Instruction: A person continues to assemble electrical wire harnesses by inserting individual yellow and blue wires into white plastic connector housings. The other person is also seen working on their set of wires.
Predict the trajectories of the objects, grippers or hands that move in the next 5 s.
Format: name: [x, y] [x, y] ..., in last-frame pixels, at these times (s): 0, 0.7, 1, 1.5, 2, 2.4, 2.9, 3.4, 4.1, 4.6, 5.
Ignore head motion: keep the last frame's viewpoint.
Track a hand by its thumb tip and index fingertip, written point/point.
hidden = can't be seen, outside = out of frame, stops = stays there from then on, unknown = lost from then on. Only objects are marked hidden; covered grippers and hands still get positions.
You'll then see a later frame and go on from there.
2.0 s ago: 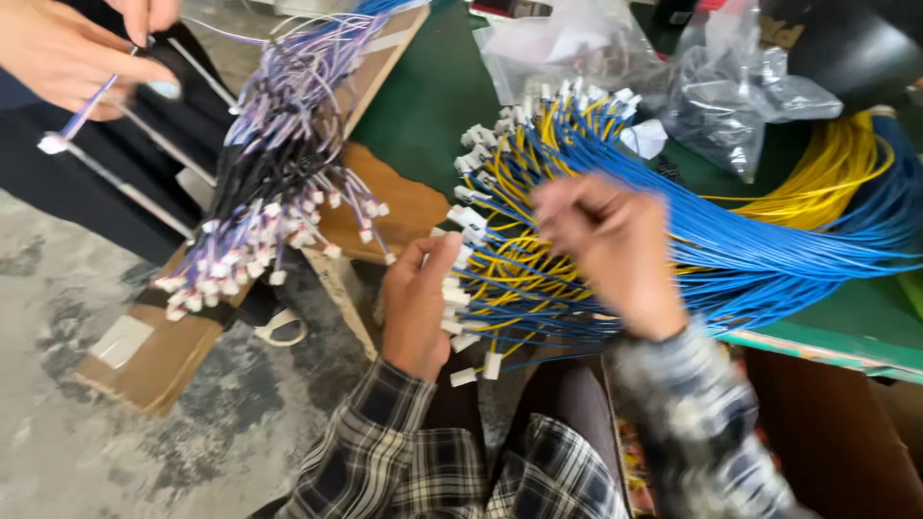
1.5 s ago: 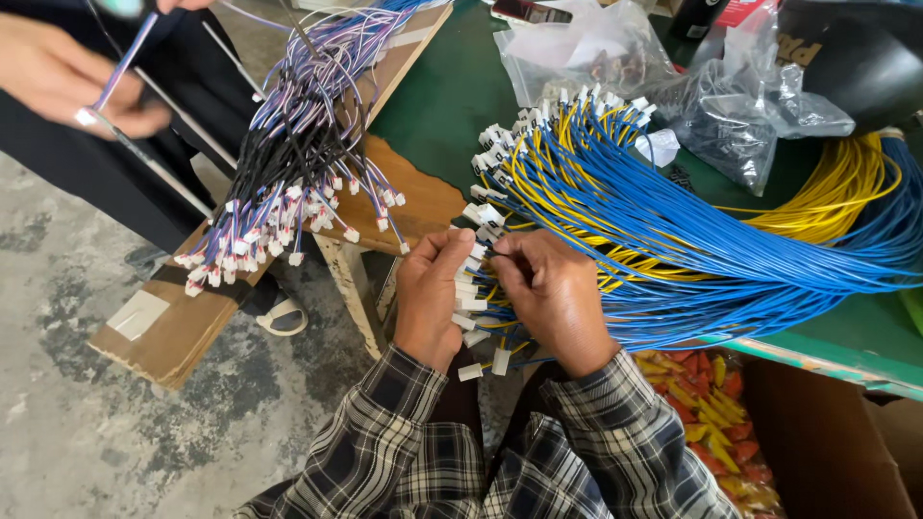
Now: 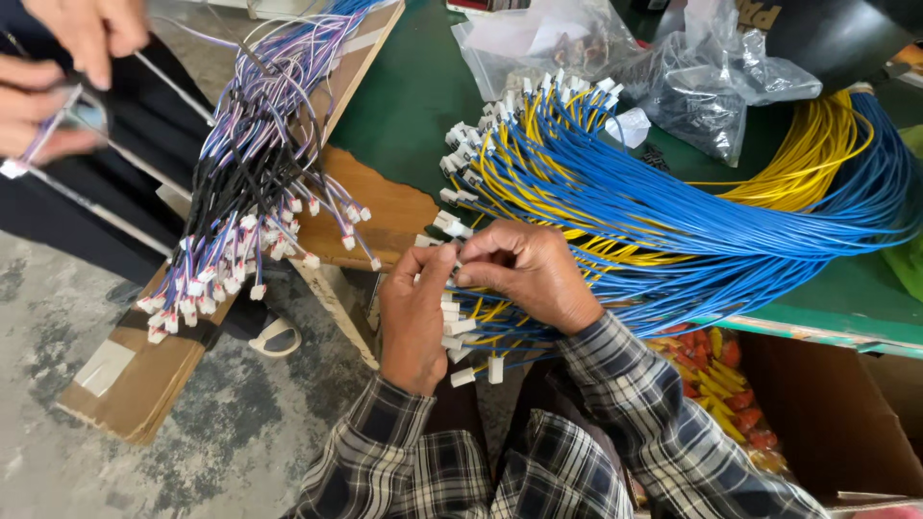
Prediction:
bundle of blue and yellow wires with white connectors: [635, 238] [613, 235] [617, 232] [611, 248] [633, 253] [625, 251] [619, 248] [642, 241] [625, 230] [607, 226] [602, 240]
left hand: [450, 249]/[451, 254] [446, 313]/[446, 295] [444, 305]/[448, 278] [442, 278]/[433, 262] [448, 264]/[438, 249] [442, 258]/[429, 252] [442, 258]/[431, 256] [442, 257]/[439, 251] [426, 275]/[407, 275] [410, 269]/[399, 258] [432, 262]/[421, 245]
right hand: [450, 277]/[457, 256] [674, 139]/[653, 138] [643, 165]/[639, 160] [646, 123]/[646, 141] [467, 273]/[464, 266] [463, 267]/[464, 267] [462, 273]/[460, 270] [450, 274]/[469, 264] [666, 178]/[661, 170] [651, 170]/[653, 172] [630, 130]/[627, 135]

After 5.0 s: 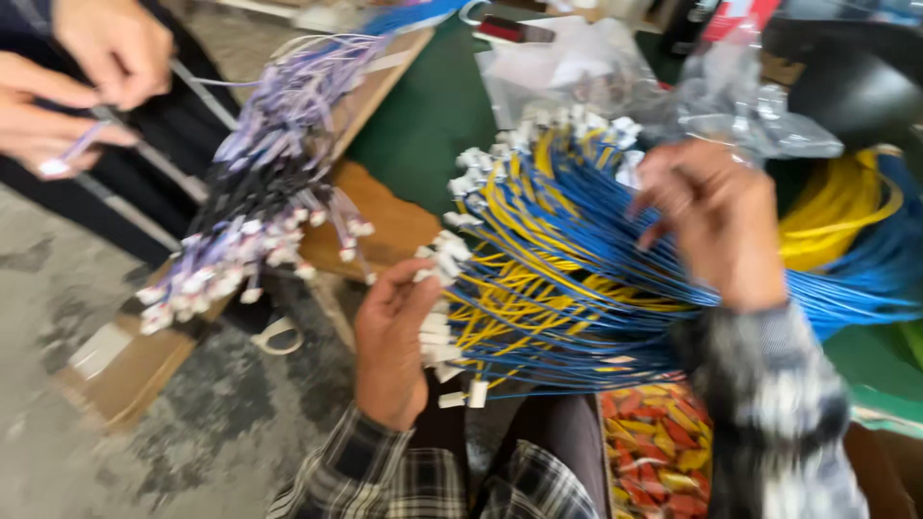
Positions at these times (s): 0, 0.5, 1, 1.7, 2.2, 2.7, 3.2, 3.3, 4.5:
bundle of blue and yellow wires with white connectors: [606, 281] [631, 291] [624, 295] [617, 289] [618, 289] [632, 284] [636, 284] [632, 283] [644, 279]
left hand: [436, 283]/[427, 265] [434, 278]/[431, 270] [432, 277]/[429, 269] [431, 279]/[428, 272] [431, 277]/[428, 273] [440, 280]/[445, 277] [443, 326]/[433, 318] [438, 329]/[438, 315] [447, 273]/[435, 260]
right hand: [643, 176]/[641, 180] [464, 298]/[460, 289] [466, 296]/[456, 288] [459, 294]/[457, 284] [453, 295]/[452, 291] [432, 297]/[442, 283] [462, 266]/[476, 257] [454, 274]/[473, 260] [676, 207]/[666, 195]

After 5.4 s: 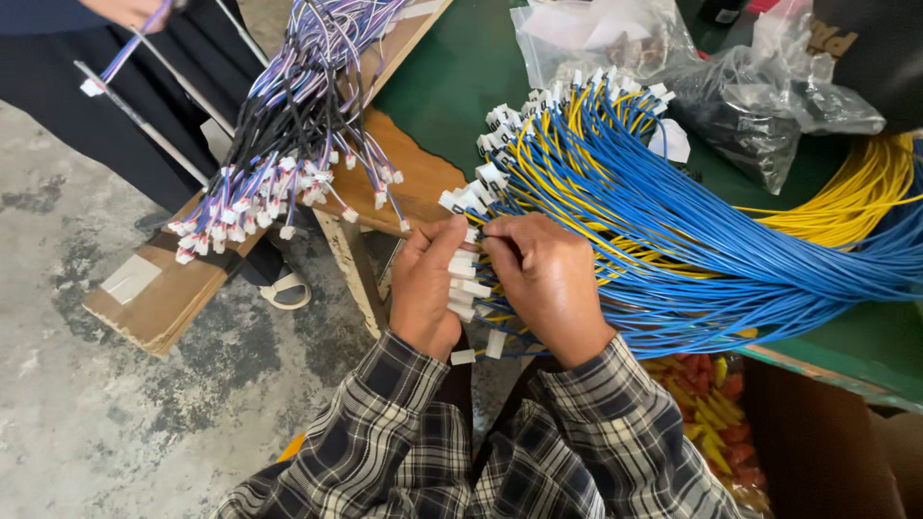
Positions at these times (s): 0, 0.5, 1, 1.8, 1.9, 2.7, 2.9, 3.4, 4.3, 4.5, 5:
left hand: [466, 219]/[461, 226] [465, 221]/[463, 233] [466, 223]/[465, 236] [447, 252]/[452, 271] [467, 286]/[457, 281] [480, 259]/[470, 247] [482, 258]/[472, 248] [479, 223]/[471, 229] [473, 223]/[465, 228] [473, 225]/[464, 229] [472, 225]/[470, 234]
right hand: [488, 236]/[484, 232] [484, 238]/[489, 242] [477, 245]/[478, 240] [704, 178]/[701, 162] [693, 181]/[688, 164] [712, 180]/[709, 170] [722, 173]/[726, 175] [521, 227]/[522, 224] [498, 240]/[494, 253] [494, 243]/[489, 255] [480, 253]/[490, 229]

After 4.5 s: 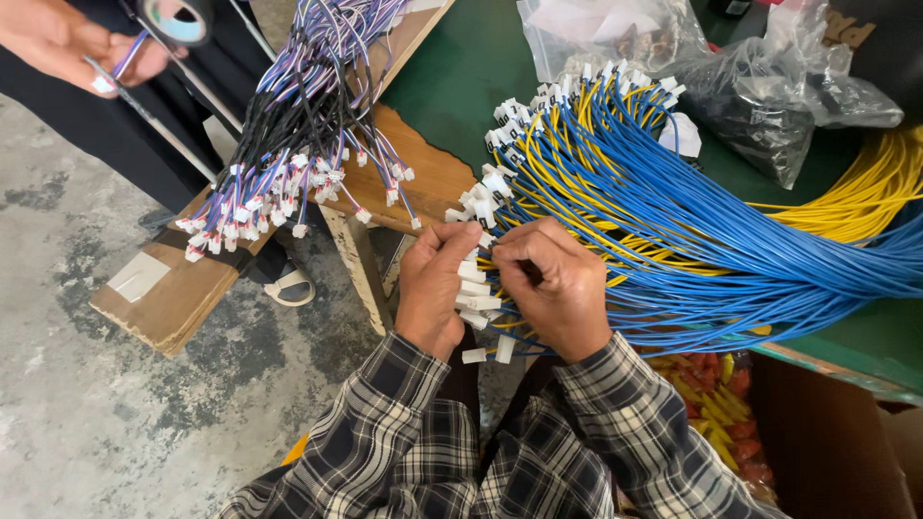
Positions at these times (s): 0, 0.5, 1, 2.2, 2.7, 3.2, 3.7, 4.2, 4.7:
bundle of blue and yellow wires with white connectors: [663, 248] [666, 242] [670, 242] [704, 246] [685, 230] [680, 226] [655, 231] [670, 245] [667, 244]
left hand: [478, 227]/[469, 230] [477, 227]/[475, 235] [485, 228]/[482, 235] [504, 299]/[488, 276] [494, 208]/[485, 180] [490, 206]/[477, 192] [484, 191]/[478, 177] [486, 194]/[479, 195] [484, 194]/[475, 197]
right hand: [500, 246]/[495, 259] [485, 255]/[495, 231] [487, 264]/[491, 228] [516, 224]/[516, 221] [704, 175]/[694, 161] [702, 174]/[699, 170] [713, 177]/[715, 187] [511, 226]/[507, 215] [507, 228]/[505, 220]

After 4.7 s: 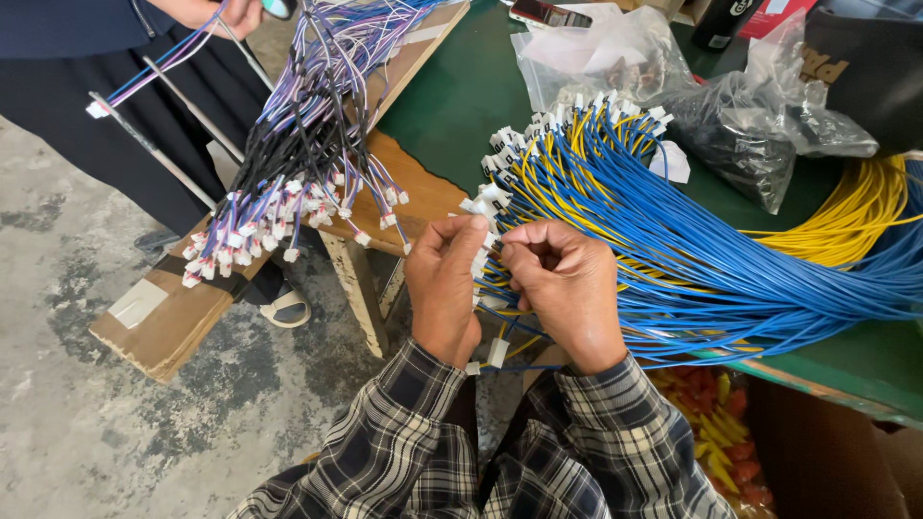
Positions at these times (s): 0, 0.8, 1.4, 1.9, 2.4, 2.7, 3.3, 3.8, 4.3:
bundle of blue and yellow wires with white connectors: [660, 267] [663, 265] [673, 259] [654, 245] [649, 244] [638, 265] [665, 273] [668, 271] [670, 264]
left hand: [483, 218]/[474, 220] [482, 221]/[474, 225] [490, 226]/[490, 233] [469, 272]/[459, 259] [484, 287]/[490, 262] [484, 267]/[466, 248] [489, 266]/[473, 244] [495, 268]/[483, 246] [483, 232]/[470, 234]
right hand: [506, 251]/[504, 243] [498, 257]/[500, 242] [496, 250]/[506, 232] [710, 193]/[692, 189] [683, 190]/[678, 188] [676, 195]/[677, 185] [505, 274]/[501, 260] [512, 272]/[506, 257] [511, 270]/[511, 257]

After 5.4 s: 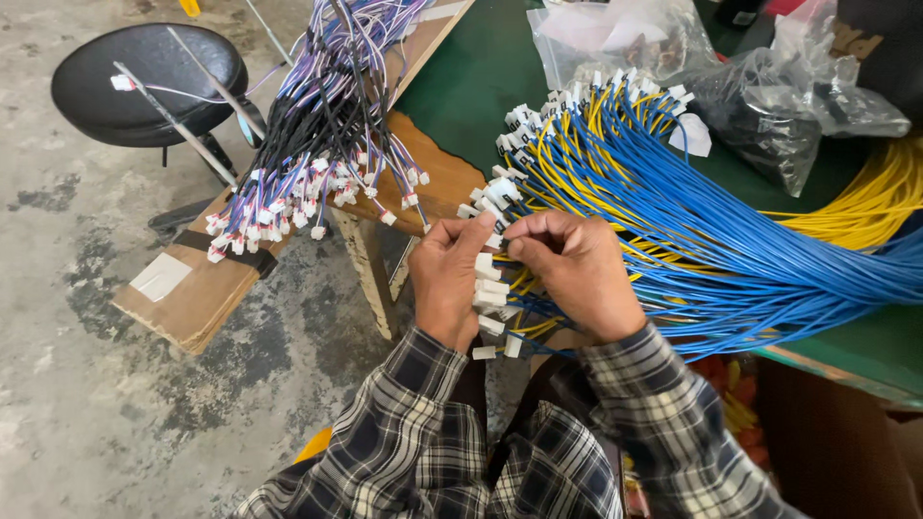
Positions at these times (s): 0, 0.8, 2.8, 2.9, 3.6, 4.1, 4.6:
bundle of blue and yellow wires with white connectors: [671, 252] [672, 249] [608, 271] [626, 258] [693, 215] [690, 221] [671, 216]
left hand: [490, 215]/[482, 230] [487, 217]/[486, 234] [395, 254]/[400, 235] [425, 221]/[428, 209] [520, 199]/[517, 198] [503, 208]/[500, 188] [507, 188]/[500, 176]
right hand: [507, 245]/[504, 235] [497, 246]/[504, 233] [709, 171]/[710, 167] [699, 180]/[695, 163] [674, 195]/[661, 181] [728, 153]/[722, 146] [701, 183]/[703, 179]

